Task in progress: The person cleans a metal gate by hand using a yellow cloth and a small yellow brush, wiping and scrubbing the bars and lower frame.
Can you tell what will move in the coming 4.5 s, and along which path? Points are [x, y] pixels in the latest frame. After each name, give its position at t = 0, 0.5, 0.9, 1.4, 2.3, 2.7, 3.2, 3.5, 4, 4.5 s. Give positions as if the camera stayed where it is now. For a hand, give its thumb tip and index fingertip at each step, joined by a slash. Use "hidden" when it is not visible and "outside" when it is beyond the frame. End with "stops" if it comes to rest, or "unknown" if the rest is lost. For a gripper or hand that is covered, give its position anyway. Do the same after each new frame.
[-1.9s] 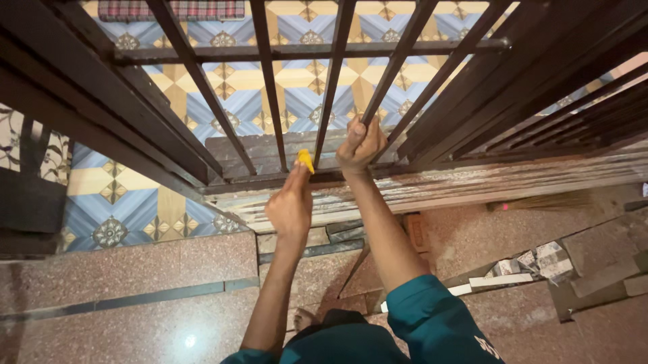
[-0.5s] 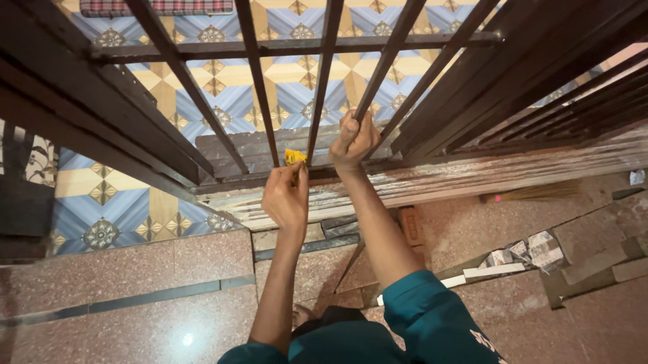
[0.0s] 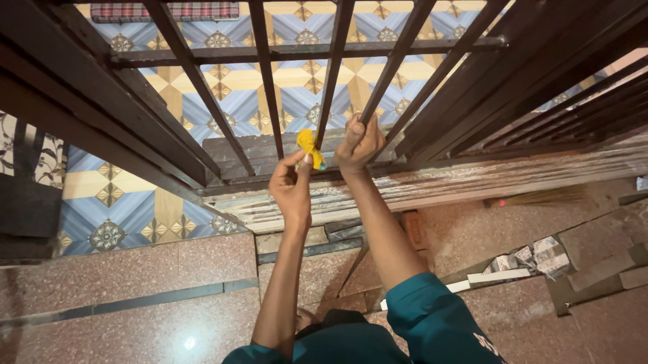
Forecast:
yellow cloth: [310, 148] [318, 108] [342, 112] [326, 149] [321, 98] [318, 138] [313, 167] [315, 145] [325, 90] [315, 140]
left hand: [308, 159]/[305, 151] [327, 126]/[310, 107] [349, 129]/[342, 123] [326, 161]/[323, 159] [317, 114]/[299, 98] [318, 149]/[311, 143] [314, 175]/[307, 175] [317, 153]/[306, 145] [329, 103]/[310, 89] [322, 145]/[308, 146]

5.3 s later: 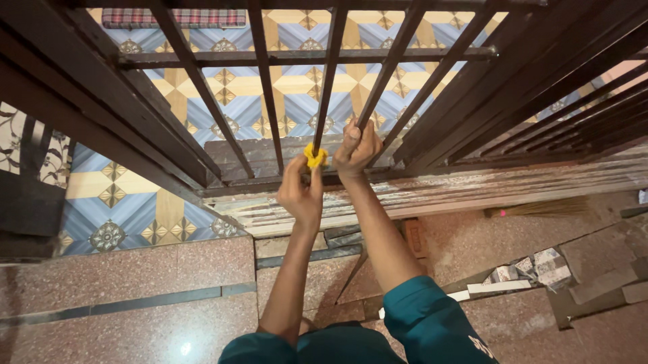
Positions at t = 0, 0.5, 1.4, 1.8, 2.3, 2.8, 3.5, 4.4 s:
yellow cloth: [315, 156] [328, 87] [314, 154] [313, 171] [312, 144] [321, 141] [346, 148] [367, 133]
left hand: [315, 164]/[303, 155] [331, 94]/[308, 81] [319, 162]/[305, 155] [316, 179]/[308, 175] [310, 152]/[307, 142] [321, 147]/[313, 149] [286, 110]/[269, 112] [279, 116]/[278, 123]
right hand: [358, 129]/[350, 129] [355, 127]/[350, 129] [358, 128]/[351, 125] [360, 129]/[351, 130] [327, 151]/[344, 117] [319, 153]/[355, 125] [342, 138]/[359, 130] [365, 137]/[380, 115]

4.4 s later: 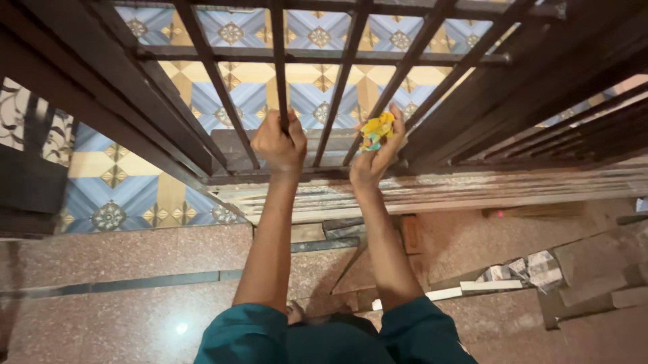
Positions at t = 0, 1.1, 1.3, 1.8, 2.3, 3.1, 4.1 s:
yellow cloth: [377, 130] [376, 120] [365, 136] [350, 158] [387, 98] [365, 136] [386, 93]
right hand: [375, 134]/[391, 113] [364, 117]/[369, 109] [354, 136]/[362, 127] [341, 156]/[345, 152] [371, 94]/[384, 76] [354, 133]/[364, 129] [369, 91]/[381, 80]

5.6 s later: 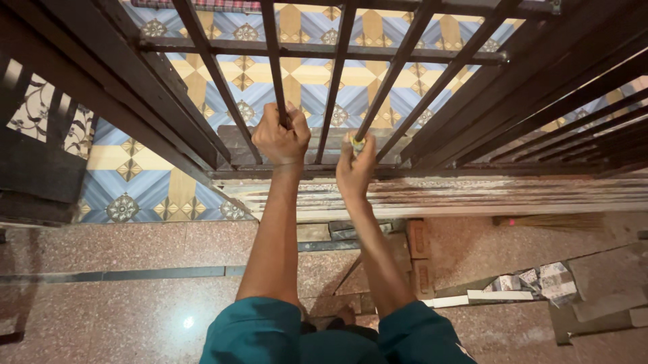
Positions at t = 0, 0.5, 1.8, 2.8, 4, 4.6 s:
yellow cloth: [356, 143] [390, 83] [351, 151] [391, 74] [351, 150] [394, 72]
right hand: [346, 139]/[350, 138] [371, 71]/[378, 68] [344, 150]/[352, 144] [376, 70]/[379, 61] [342, 150]/[352, 144] [378, 69]/[378, 67]

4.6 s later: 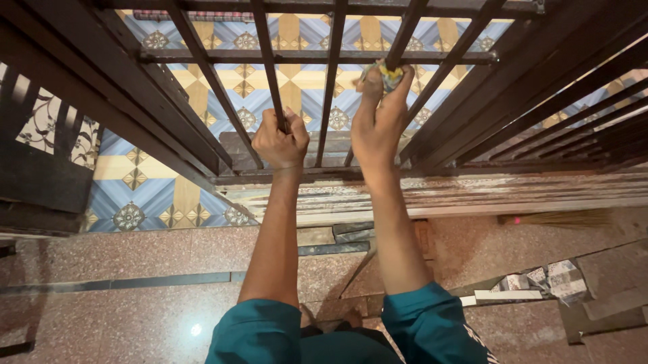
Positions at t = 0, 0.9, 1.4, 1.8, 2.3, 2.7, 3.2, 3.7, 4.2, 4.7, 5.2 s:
yellow cloth: [388, 76] [357, 140] [352, 161] [356, 171] [354, 158] [346, 153] [348, 157] [358, 159] [364, 155] [370, 153] [364, 156]
right hand: [372, 74]/[373, 72] [349, 140]/[357, 132] [346, 162]/[357, 146] [355, 182]/[369, 166] [364, 181]/[360, 155] [360, 173]/[357, 146] [361, 173]/[358, 156] [357, 172]/[362, 161] [360, 165]/[365, 162] [366, 162]/[372, 158] [357, 166]/[364, 162]

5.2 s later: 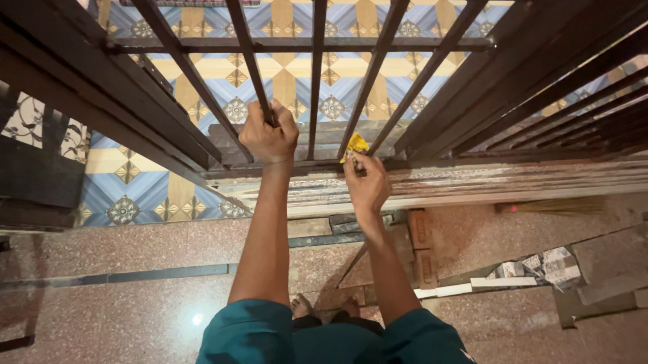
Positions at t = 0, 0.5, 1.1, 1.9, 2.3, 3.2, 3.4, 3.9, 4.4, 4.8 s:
yellow cloth: [355, 147] [352, 154] [353, 151] [345, 146] [347, 153] [347, 152] [347, 154] [347, 155] [357, 164] [372, 145]
right hand: [349, 158]/[356, 153] [347, 165]/[354, 161] [354, 157]/[358, 145] [352, 155]/[349, 144] [355, 159]/[349, 145] [354, 152]/[351, 144] [354, 160]/[352, 149] [355, 158]/[351, 146] [366, 175]/[363, 164] [380, 153]/[377, 141]

